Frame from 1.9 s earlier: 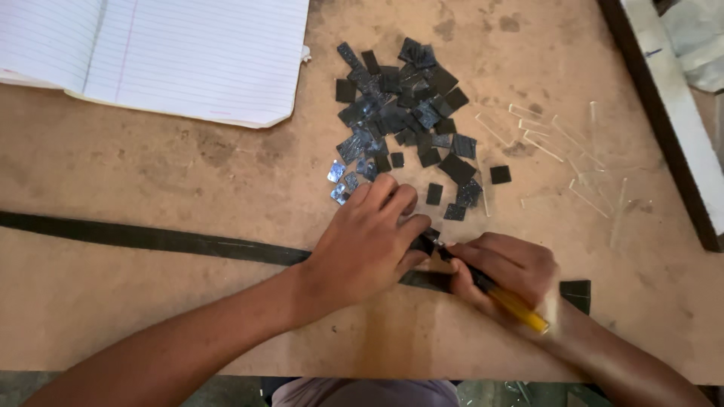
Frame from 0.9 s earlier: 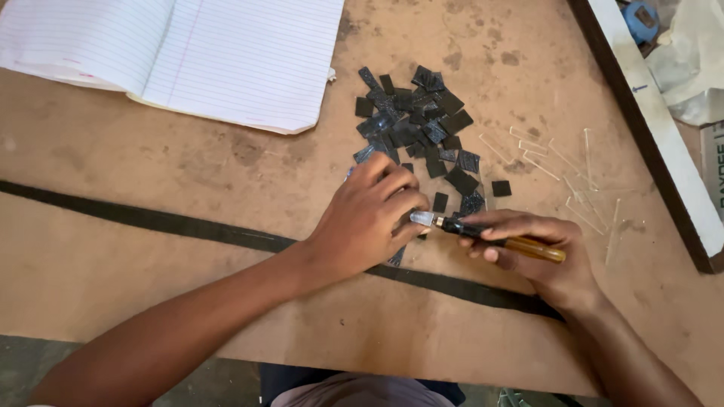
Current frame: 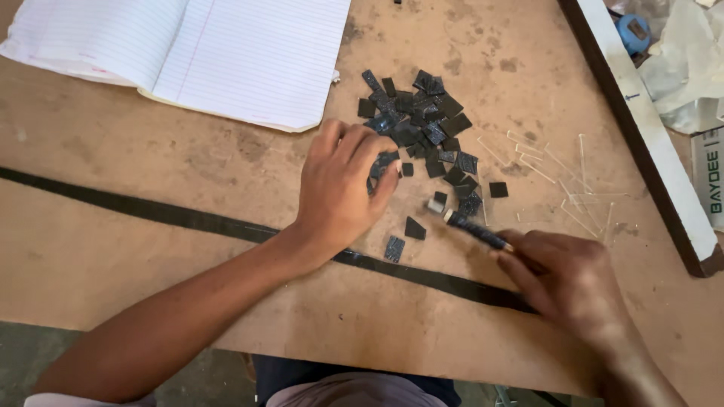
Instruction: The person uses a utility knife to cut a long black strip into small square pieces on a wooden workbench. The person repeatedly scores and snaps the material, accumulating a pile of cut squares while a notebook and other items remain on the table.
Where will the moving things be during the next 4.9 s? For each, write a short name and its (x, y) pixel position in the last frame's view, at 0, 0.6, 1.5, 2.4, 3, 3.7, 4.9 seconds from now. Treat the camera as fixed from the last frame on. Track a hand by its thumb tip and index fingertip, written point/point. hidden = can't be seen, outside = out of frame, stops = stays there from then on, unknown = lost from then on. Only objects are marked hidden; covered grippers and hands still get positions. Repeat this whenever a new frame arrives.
glass cutter with black and yellow handle: (498, 242) (484, 237) (525, 204) (481, 231) (542, 193) (586, 213) (672, 319)
long black glass strip: (249, 232) (249, 232) (249, 232) (249, 232) (249, 232) (316, 225) (322, 225)
small black angular glass piece: (415, 228) (440, 205) (460, 190) hidden hidden hidden hidden
left hand: (394, 167)/(389, 148) (400, 174)/(394, 166) (373, 143)/(370, 134) (362, 137)/(361, 122) (404, 171)/(394, 167) (432, 274)/(461, 254) (437, 274)/(442, 250)
right hand: (502, 254)/(504, 232) (495, 245)/(496, 231) (539, 216)/(540, 202) (486, 244)/(491, 226) (557, 206)/(556, 207) (595, 205)/(594, 204) (708, 312)/(669, 312)

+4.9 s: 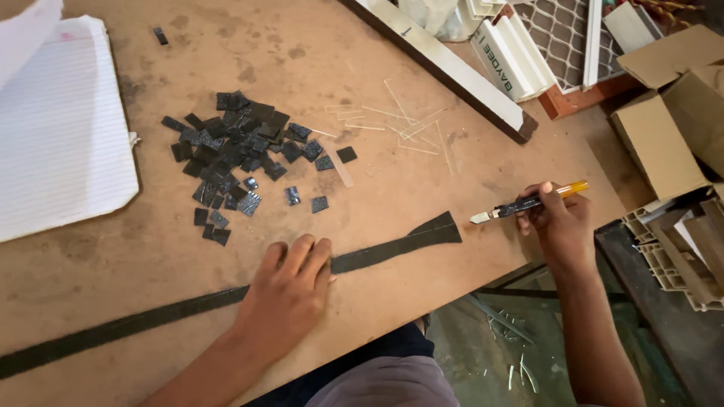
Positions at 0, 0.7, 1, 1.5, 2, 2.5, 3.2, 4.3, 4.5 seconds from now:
glass cutter with black and yellow handle: (529, 202) (520, 199) (525, 200) (533, 232) (527, 206) (516, 194) (486, 204) (479, 199) (475, 209)
long black glass strip: (187, 308) (175, 310) (177, 310) (179, 312) (194, 318) (198, 305) (213, 307) (200, 307) (200, 306)
left hand: (327, 282)/(320, 259) (330, 281)/(320, 255) (326, 281)/(324, 263) (328, 283)/(320, 263) (341, 281)/(333, 263) (338, 271)/(334, 258) stops
right hand: (546, 184)/(526, 198) (538, 178)/(517, 192) (545, 179)/(522, 196) (537, 193)/(525, 226) (551, 179)/(524, 196) (541, 181)/(515, 188) (512, 174)/(484, 193) (499, 186)/(483, 195) (496, 187)/(481, 198)

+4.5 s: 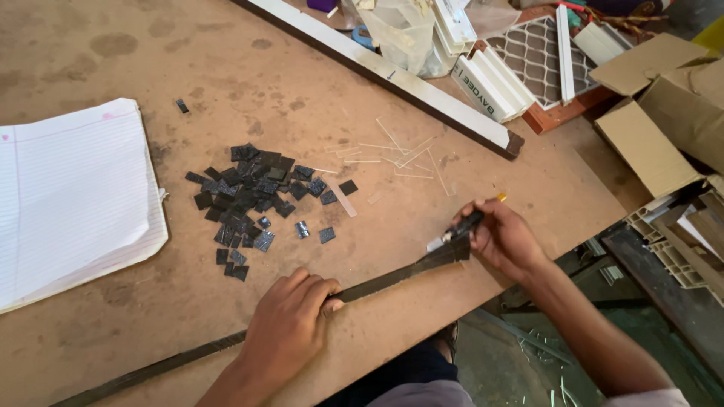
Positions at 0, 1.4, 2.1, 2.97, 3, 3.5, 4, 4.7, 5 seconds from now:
glass cutter with black and yellow handle: (466, 224) (464, 213) (444, 231) (486, 221) (487, 220) hidden hidden (476, 256) (484, 273)
long black glass strip: (215, 346) (228, 353) (227, 369) (162, 400) (180, 388) (189, 405) (232, 386) (247, 385) (254, 377)
left hand: (341, 301)/(336, 289) (334, 305)/(332, 294) (339, 318)/(327, 298) (351, 346)/(349, 330) (355, 346)/(352, 331) (362, 341)/(361, 337) (375, 342)/(370, 332) (347, 331)/(335, 308) (349, 336)/(342, 310)
right hand: (482, 201)/(469, 213) (471, 209)/(466, 216) (452, 246)/(448, 222) (479, 217)/(482, 211) (476, 216)/(478, 210) unknown

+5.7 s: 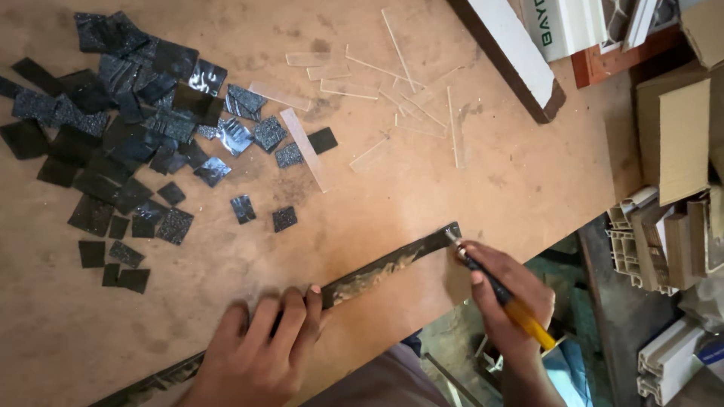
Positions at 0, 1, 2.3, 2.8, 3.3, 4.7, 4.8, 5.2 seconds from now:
glass cutter with black and yellow handle: (498, 288) (505, 301) (495, 310) (490, 301) (490, 306) (485, 321) (485, 314) (473, 309)
left hand: (312, 318)/(303, 290) (313, 317)/(302, 288) (317, 316)/(308, 287) (320, 321)/(309, 289) (325, 311)/(312, 285) (322, 319)/(317, 288) stops
right hand: (473, 269)/(471, 248) (477, 277)/(470, 263) (471, 286)/(466, 270) (466, 273)/(459, 258) (465, 276)/(459, 260) (460, 286)/(456, 273) (456, 286)/(451, 273) (444, 278)/(438, 264)

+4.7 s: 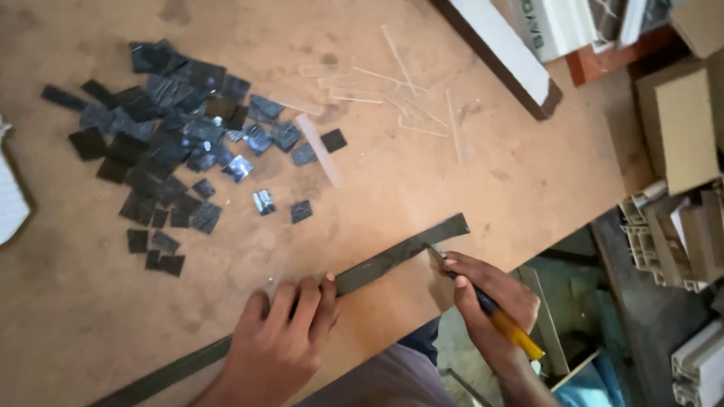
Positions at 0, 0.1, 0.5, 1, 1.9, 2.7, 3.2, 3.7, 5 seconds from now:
glass cutter with black and yellow handle: (484, 302) (484, 296) (472, 291) (482, 299) (470, 300) (457, 304) (448, 300) (467, 319) (475, 300)
long black glass strip: (187, 365) (187, 364) (188, 366) (190, 356) (183, 357) (180, 359) (184, 358) (184, 362) (214, 356)
left hand: (328, 305)/(323, 276) (331, 304)/(322, 275) (331, 302)/(321, 272) (318, 304)/(323, 267) (318, 305)/(321, 265) (321, 299)/(321, 267) (323, 304)/(323, 266) (326, 305)/(329, 269) (261, 344)/(245, 329)
right hand: (459, 270)/(455, 257) (456, 270)/(450, 258) (443, 263)/(436, 249) (450, 271)/(442, 256) (439, 276)/(432, 262) (429, 276)/(422, 264) (421, 268)/(413, 256) (437, 284)/(431, 273) (447, 270)/(441, 258)

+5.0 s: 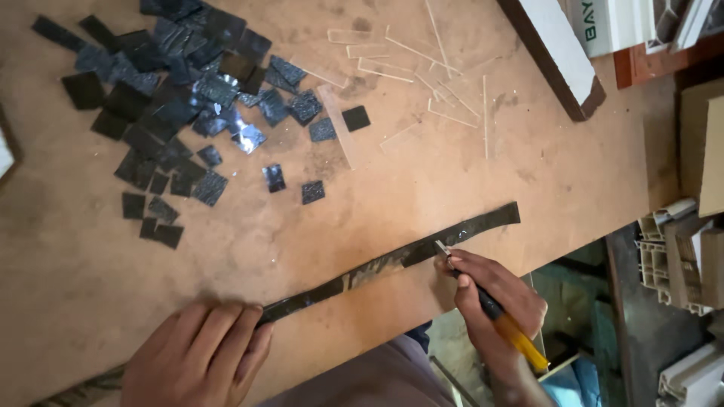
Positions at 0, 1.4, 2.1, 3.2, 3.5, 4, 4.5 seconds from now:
glass cutter with black and yellow handle: (490, 306) (485, 302) (482, 319) (472, 321) (470, 315) (460, 312) (460, 314)
long black glass strip: (215, 333) (223, 324) (222, 323) (228, 320) (220, 323) stops
left hand: (263, 327)/(249, 308) (272, 327)/(256, 305) (274, 318)/(258, 297) (271, 313)/(256, 297) (275, 315)/(261, 297) (275, 318)/(259, 299) (275, 312)/(259, 299)
right hand: (464, 273)/(459, 260) (458, 268)/(453, 255) (455, 283)/(450, 269) (446, 285)/(442, 271) (442, 283)/(439, 269) (437, 277)/(431, 264) (435, 284)/(428, 270)

